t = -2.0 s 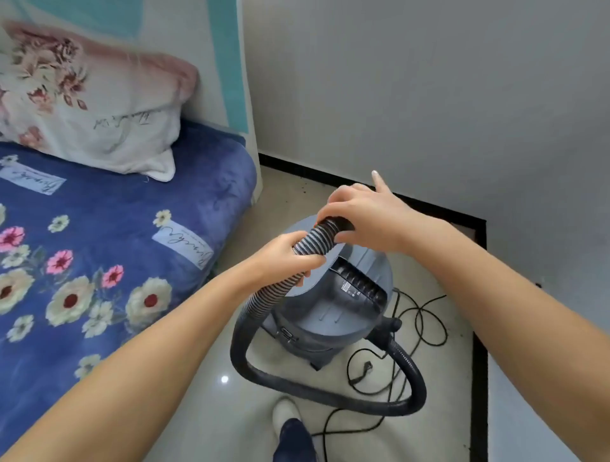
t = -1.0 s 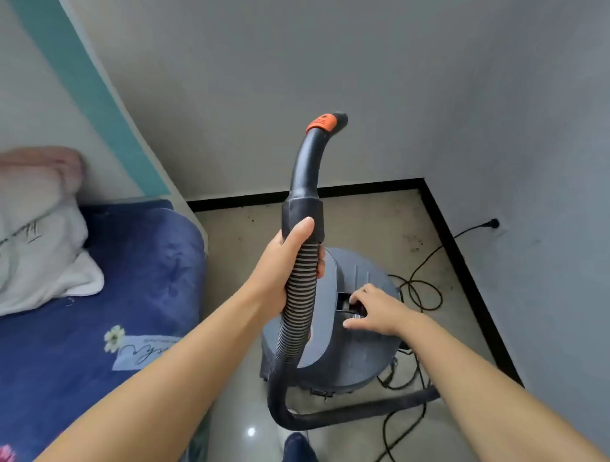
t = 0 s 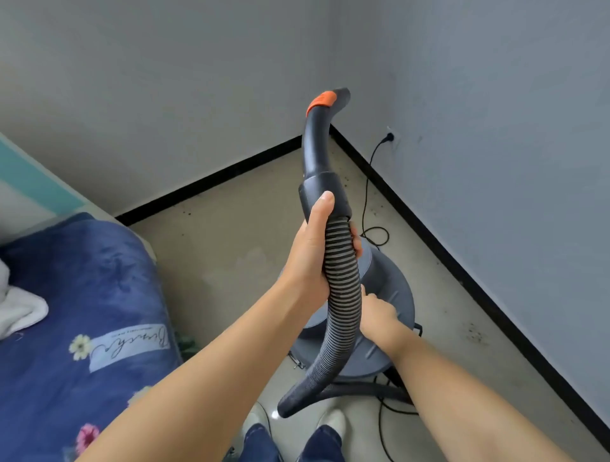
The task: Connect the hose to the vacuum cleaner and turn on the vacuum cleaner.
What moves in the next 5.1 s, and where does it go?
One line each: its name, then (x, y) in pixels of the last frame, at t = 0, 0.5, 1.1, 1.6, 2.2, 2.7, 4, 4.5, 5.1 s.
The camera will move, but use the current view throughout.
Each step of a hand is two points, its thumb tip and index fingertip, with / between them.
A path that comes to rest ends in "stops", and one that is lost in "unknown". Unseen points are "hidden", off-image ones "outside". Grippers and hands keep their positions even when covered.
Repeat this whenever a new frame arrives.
black ribbed vacuum hose with orange-collared nozzle: (343, 276) (426, 262) (524, 184) (442, 201) (230, 228) (273, 229) (236, 232) (293, 237) (386, 273)
gray canister vacuum cleaner: (367, 310) (399, 351) (399, 351) (399, 351) (322, 316) (357, 263) (411, 267) (447, 265) (409, 331)
left hand: (337, 194)/(348, 219) (391, 149)/(410, 177) (376, 43)/(406, 73) outside/(343, 39) (256, 105)/(274, 147) (305, 171)/(308, 198) (272, 189)/(263, 200) (327, 206)/(316, 214) (433, 255)/(418, 254)
right hand: (355, 304)/(363, 293) (396, 381)/(396, 363) outside outside/(562, 460) (359, 315)/(384, 295) (336, 298)/(354, 316) (464, 287)/(449, 312) (436, 309)/(437, 321) (531, 325)/(521, 334)

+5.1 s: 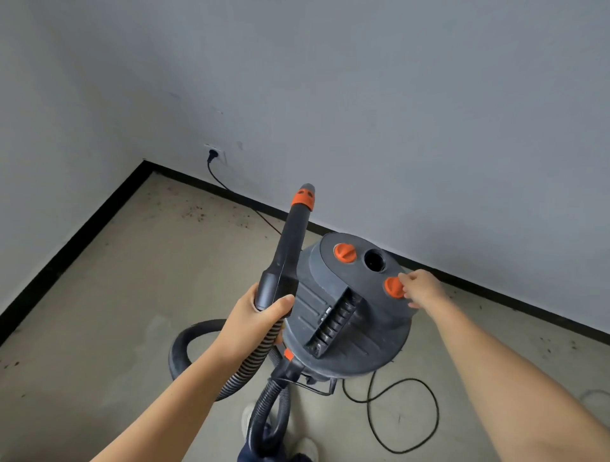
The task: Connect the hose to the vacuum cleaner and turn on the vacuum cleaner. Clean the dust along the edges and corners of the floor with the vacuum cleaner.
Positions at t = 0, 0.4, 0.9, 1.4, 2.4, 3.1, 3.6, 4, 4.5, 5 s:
black ribbed vacuum hose with orange-collared nozzle: (265, 343) (282, 338) (323, 358) (329, 363) (62, 436) outside outside (69, 361) (106, 360) (107, 382)
left hand: (296, 294)/(284, 298) (303, 286)/(294, 294) (336, 299)/(327, 306) (340, 303)/(329, 309) (95, 454)/(94, 445) outside (12, 338)/(0, 346) (80, 352)/(75, 356) (98, 346)/(98, 349) (99, 373)/(98, 373)
right hand: (401, 276)/(399, 287) (395, 281)/(403, 289) (397, 290)/(397, 281) (392, 286)/(399, 282) outside outside outside (27, 367)/(29, 362) (52, 376)/(53, 372) (51, 399)/(52, 394)

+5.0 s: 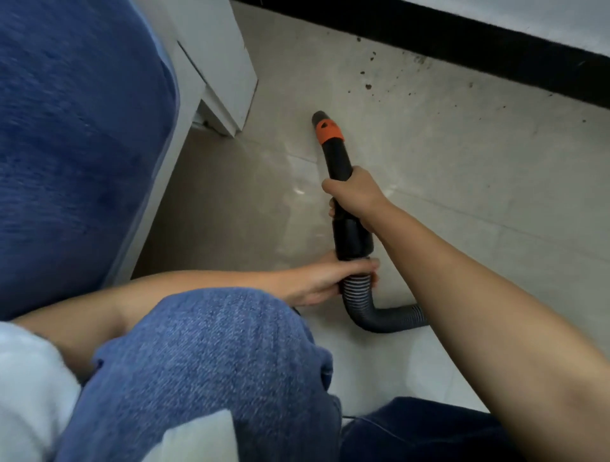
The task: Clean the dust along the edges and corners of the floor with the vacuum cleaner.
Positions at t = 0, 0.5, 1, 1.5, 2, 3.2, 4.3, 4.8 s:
black ribbed vacuum hose with orange-collared nozzle: (357, 289) (332, 276) (347, 253) (350, 234) (341, 224) (318, 188) (293, 211) (297, 214)
left hand: (376, 267)/(376, 267) (346, 233)/(341, 231) (364, 203)/(361, 210) (368, 178)/(363, 188) (348, 164)/(349, 169) (325, 123)/(326, 135) (321, 161)/(319, 177) (339, 163)/(333, 174)
right hand: (325, 188)/(332, 181) (312, 180)/(321, 177) (338, 152)/(346, 151) (341, 131)/(349, 131) (315, 121)/(323, 119) (299, 81)/(309, 82) (327, 111)/(338, 116) (352, 117)/(361, 124)

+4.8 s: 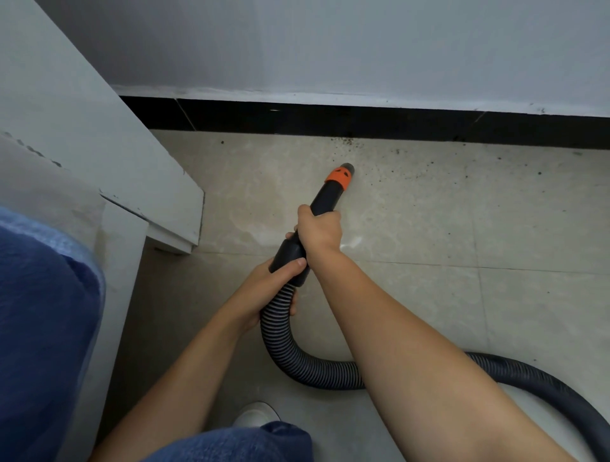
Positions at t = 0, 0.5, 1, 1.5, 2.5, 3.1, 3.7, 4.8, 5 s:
black ribbed vacuum hose with orange-collared nozzle: (276, 324) (295, 312) (308, 295) (312, 293) (235, 321) (272, 309) (251, 319) (308, 308) (321, 308)
left hand: (305, 260)/(302, 271) (311, 247)/(310, 259) (324, 231)/(322, 244) (330, 227)/(327, 241) (286, 263)/(274, 274) (327, 251)/(312, 262) (321, 275)/(296, 281) (358, 252)/(349, 260) (361, 247)/(354, 257)
right hand: (304, 210)/(315, 213) (295, 195)/(306, 200) (308, 185)/(317, 187) (314, 181)/(324, 185) (296, 210)/(310, 220) (329, 202)/(338, 212) (335, 219)/(342, 231) (363, 205)/(368, 210) (361, 200)/(365, 203)

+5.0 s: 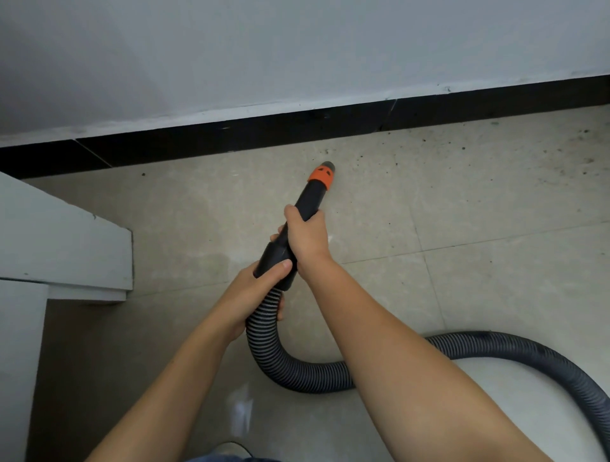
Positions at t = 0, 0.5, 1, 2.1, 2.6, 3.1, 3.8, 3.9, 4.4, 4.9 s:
black ribbed vacuum hose with orange-collared nozzle: (263, 331) (247, 340) (283, 309) (242, 336) (288, 315) (294, 293) (244, 332) (232, 338) (176, 354) (196, 350)
left hand: (291, 261)/(290, 271) (271, 268)/(271, 280) (301, 239)/(299, 252) (287, 270)/(274, 285) (315, 249)/(313, 265) (321, 225)/(318, 242) (296, 276)/(277, 287) (287, 285)/(269, 291) (240, 293)/(222, 300) (284, 302)/(264, 300)
right hand: (287, 210)/(295, 212) (264, 216)/(271, 217) (288, 192)/(292, 193) (287, 218)/(295, 221) (315, 202)/(321, 204) (310, 181)/(318, 184) (295, 220)/(303, 223) (289, 225)/(298, 229) (250, 223)/(266, 232) (313, 249)/(318, 257)

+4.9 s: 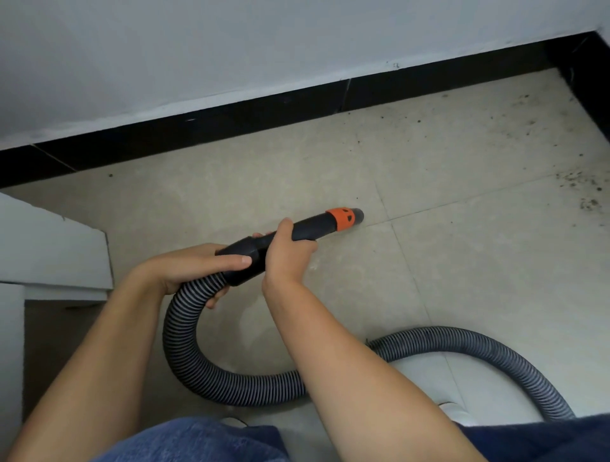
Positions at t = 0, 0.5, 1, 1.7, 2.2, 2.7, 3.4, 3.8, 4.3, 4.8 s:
black ribbed vacuum hose with orange-collared nozzle: (180, 329) (215, 316) (330, 297) (440, 279) (423, 266) (426, 262) (426, 253) (414, 242) (413, 228) (419, 224)
left hand: (256, 269)/(242, 277) (286, 247)/(272, 255) (368, 240)/(360, 242) (449, 219)/(440, 226) (390, 180)/(411, 199) (382, 199)/(421, 211) (394, 179)/(430, 200) (377, 176)/(414, 192) (374, 163)/(408, 179) (394, 156)/(422, 175)
right hand: (284, 225)/(290, 234) (299, 204)/(301, 211) (343, 192)/(346, 196) (393, 189)/(395, 192) (371, 164)/(374, 186) (379, 155)/(381, 177) (395, 140)/(392, 165) (376, 135)/(375, 159) (373, 124)/(374, 144) (399, 119)/(395, 140)

